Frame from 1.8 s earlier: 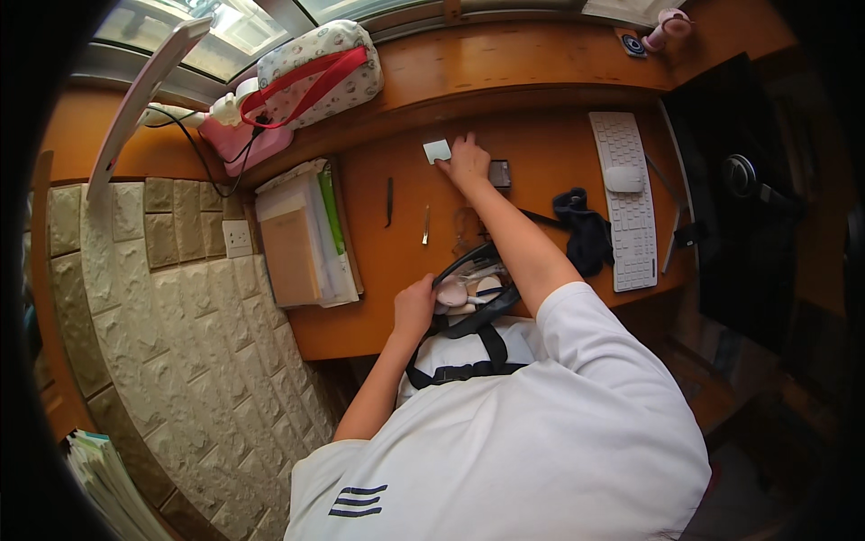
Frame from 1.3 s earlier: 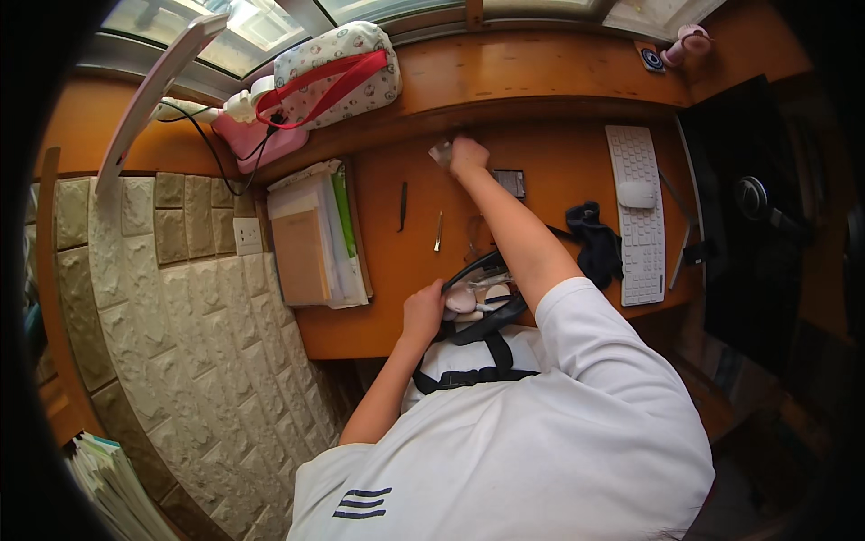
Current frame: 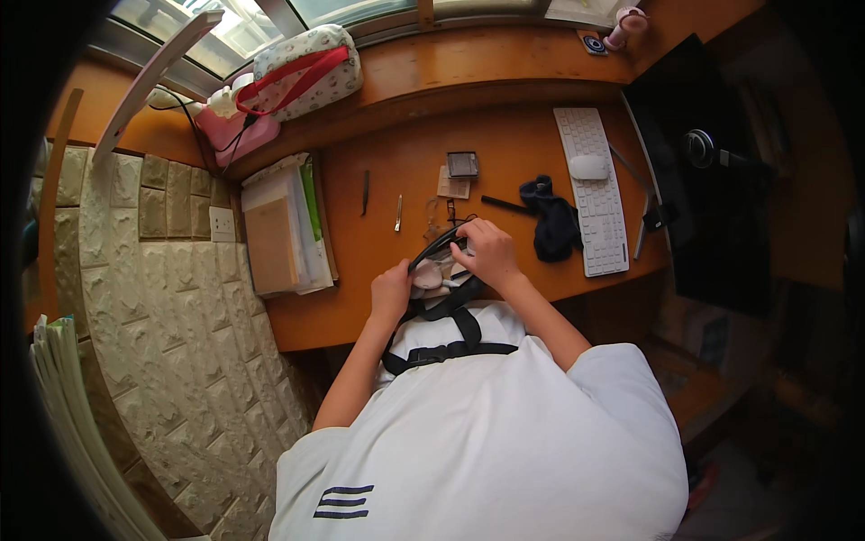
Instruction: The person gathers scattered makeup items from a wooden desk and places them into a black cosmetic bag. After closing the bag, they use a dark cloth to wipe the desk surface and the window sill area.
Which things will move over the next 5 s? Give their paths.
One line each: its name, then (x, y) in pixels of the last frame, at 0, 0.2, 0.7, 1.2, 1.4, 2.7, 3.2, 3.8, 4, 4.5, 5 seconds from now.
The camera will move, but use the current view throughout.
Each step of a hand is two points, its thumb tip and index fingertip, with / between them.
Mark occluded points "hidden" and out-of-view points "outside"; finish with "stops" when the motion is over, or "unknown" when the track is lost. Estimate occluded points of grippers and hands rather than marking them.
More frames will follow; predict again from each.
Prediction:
black cosmetic bag: (443, 268) (446, 266) (449, 278) (459, 285) (459, 285) (443, 259) (445, 256) (427, 239) (427, 250) (454, 277) (453, 276)
metal eyelash curlers: (442, 216) (442, 216) (442, 216) (441, 224) (437, 221) (435, 248) (451, 244) hidden hidden hidden hidden
dark gray square makeup compact: (462, 165) (462, 165) (462, 165) (462, 165) (462, 165) (462, 165) (462, 165) (464, 155) (442, 214) hidden hidden
left hand: (411, 273)/(407, 269) (413, 272)/(407, 270) (416, 217)/(401, 202) (393, 218)/(380, 200) (386, 216)/(375, 204) (436, 283)/(428, 280) (440, 280)/(440, 269) (416, 275)/(417, 259) (422, 287)/(428, 274) (418, 270)/(419, 249) (418, 260)/(427, 240)
right hand: (457, 250)/(462, 236) (468, 271)/(469, 248) (473, 234)/(474, 229) (449, 237)/(459, 222) (445, 231)/(453, 220) (445, 265)/(440, 233) (494, 242)/(496, 234) (460, 168)/(459, 151) (448, 218)/(445, 201) (463, 292)/(460, 286) (458, 303)/(463, 298)

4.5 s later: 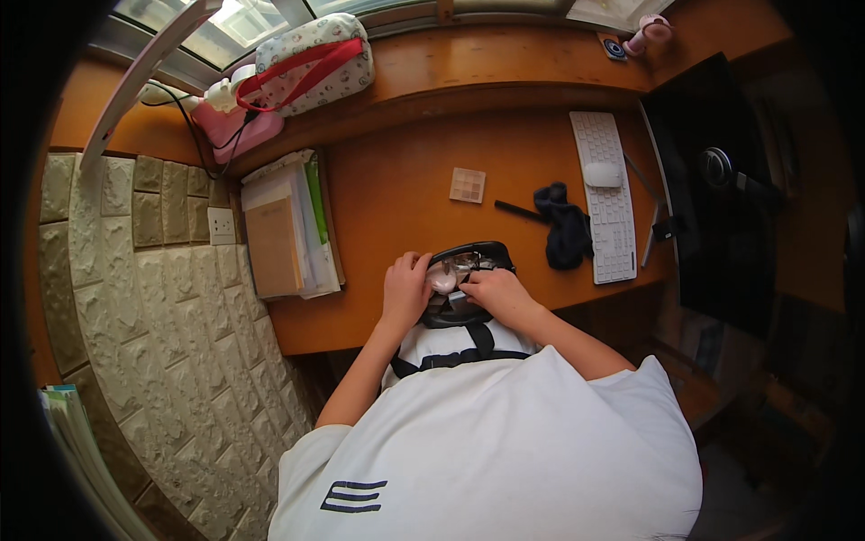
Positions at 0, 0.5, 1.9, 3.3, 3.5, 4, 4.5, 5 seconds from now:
black cosmetic bag: (462, 281) (461, 281) (471, 271) (462, 274) (462, 275) (465, 253) (462, 264) (465, 282)
dark gray square makeup compact: hidden hidden hidden hidden (480, 297) (480, 297) (467, 277) (475, 295)
beige eyeshadow palette: (468, 185) (468, 185) (461, 193) (471, 273) (472, 273) (479, 250) stops
left hand: (428, 277)/(429, 256) (429, 268)/(438, 248) (443, 250)/(444, 247) (449, 249)/(448, 247) (448, 251)/(447, 248) (429, 256)/(420, 241) (429, 291)/(413, 265) (425, 300)/(418, 267)
right hand: (473, 300)/(471, 294) (469, 312)/(474, 307) (464, 204)/(466, 168) (470, 245)/(477, 244) (483, 252)/(491, 253) (510, 256)/(510, 246) (478, 280)/(487, 276) (515, 239)/(518, 233)

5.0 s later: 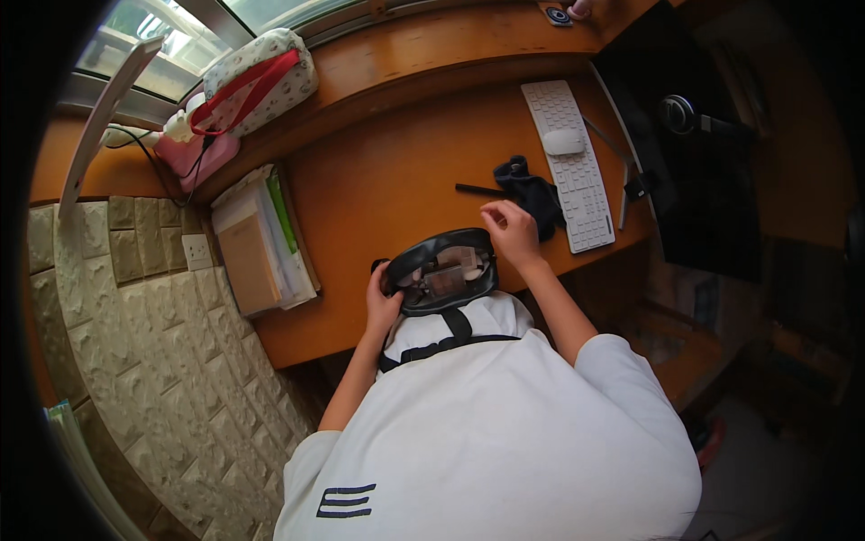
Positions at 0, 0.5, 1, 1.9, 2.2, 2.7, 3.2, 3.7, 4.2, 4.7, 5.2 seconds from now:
black cosmetic bag: (442, 270) (442, 271) (436, 266) (434, 269) (437, 265) (434, 260) (431, 267) (427, 278) (436, 287) stops
black makeup pen: (480, 191) (464, 222) (427, 256) hidden hidden hidden hidden hidden hidden hidden hidden
left hand: (403, 293)/(391, 262) (397, 287)/(392, 261) (392, 285)/(377, 259) (390, 293)/(369, 271) (396, 276)/(386, 254) (442, 277)/(445, 257) (455, 298)/(445, 296) (450, 310)/(441, 305) (441, 305)/(439, 300) (413, 297)/(413, 276) (420, 292)/(419, 273)
right hand: (481, 219)/(484, 213) (492, 219)/(491, 216) (460, 257)/(455, 251) (489, 259)/(485, 247) (487, 255)/(488, 252) (489, 251)/(490, 248) (485, 252)/(484, 245) (435, 263)/(427, 239) (452, 278)/(442, 266) (448, 292)/(444, 274) (448, 291)/(446, 270)

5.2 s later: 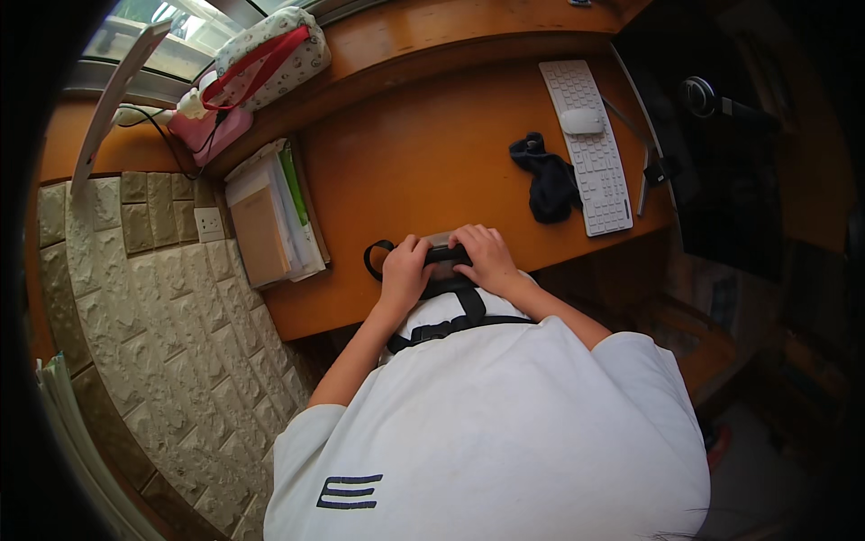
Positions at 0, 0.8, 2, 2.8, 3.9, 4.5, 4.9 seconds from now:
black cosmetic bag: (441, 261) (452, 260) (442, 260) (452, 256) (439, 243) (443, 246) (444, 215)
left hand: (429, 267)/(429, 248) (432, 266)/(438, 257) (490, 269)/(489, 266) (444, 271)/(449, 269) (365, 259)/(371, 252) (415, 274)/(381, 228) (413, 234)/(385, 200)
right hand: (458, 267)/(455, 246) (503, 258)/(502, 234) (506, 263)/(503, 249) (495, 238)/(494, 230) (498, 219)/(496, 210) (497, 220)/(497, 209) (504, 185)/(505, 181)

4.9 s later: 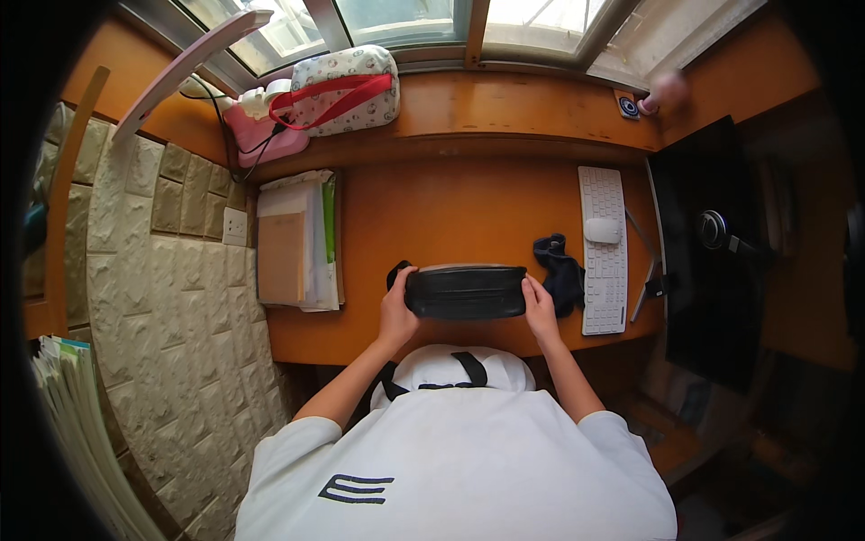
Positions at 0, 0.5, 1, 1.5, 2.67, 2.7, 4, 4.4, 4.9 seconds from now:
black cosmetic bag: (465, 292) (462, 70) (478, 77) (478, 77) (478, 77) (478, 77) (480, 77) (475, 139) (461, 225)
dark cloth: (560, 275) (560, 275) (560, 275) (560, 275) (558, 275) (556, 276) (531, 234) (608, 104) (469, 112)
left hand: (432, 301)/(415, 264) (431, 104)/(402, 68) (438, 144)/(438, 97) (471, 49)/(444, 6) (402, 248)/(399, 220) (397, 263)/(394, 236) (453, 106)/(453, 78) (458, 177)/(461, 173) (447, 263)/(443, 241)
right hand: (523, 277)/(522, 271) (519, 73)/(524, 74) (503, 158)/(513, 140) (512, 135)/(522, 106) (534, 303)/(553, 278) (531, 305)/(550, 280) (539, 229)/(547, 223) (613, 119)/(617, 108) (421, 113)/(424, 98)

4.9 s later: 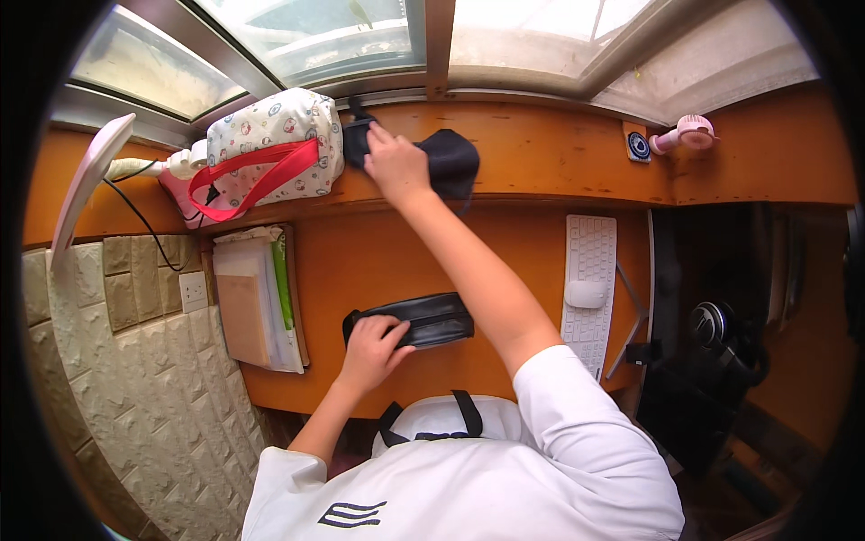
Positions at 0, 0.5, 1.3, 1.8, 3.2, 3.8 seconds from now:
black cosmetic bag: (415, 322) (405, 344) stops
dark cloth: (432, 160) (577, 156) (314, 186) (488, 158) (309, 194) (533, 173)
white patterned pouch with red straps: (273, 149) (271, 155) (248, 373) (240, 366) (277, 355) (260, 353)
left hand: (405, 346)/(400, 323) (244, 184)/(231, 173) (164, 421)/(189, 441) (180, 411)/(201, 431) (184, 386)/(199, 414) (196, 397)/(210, 422)
right hand: (376, 156)/(380, 135) (565, 142)/(576, 128) (274, 182)/(264, 159) (472, 141)/(480, 116) (301, 201)/(294, 178) (518, 160)/(529, 138)

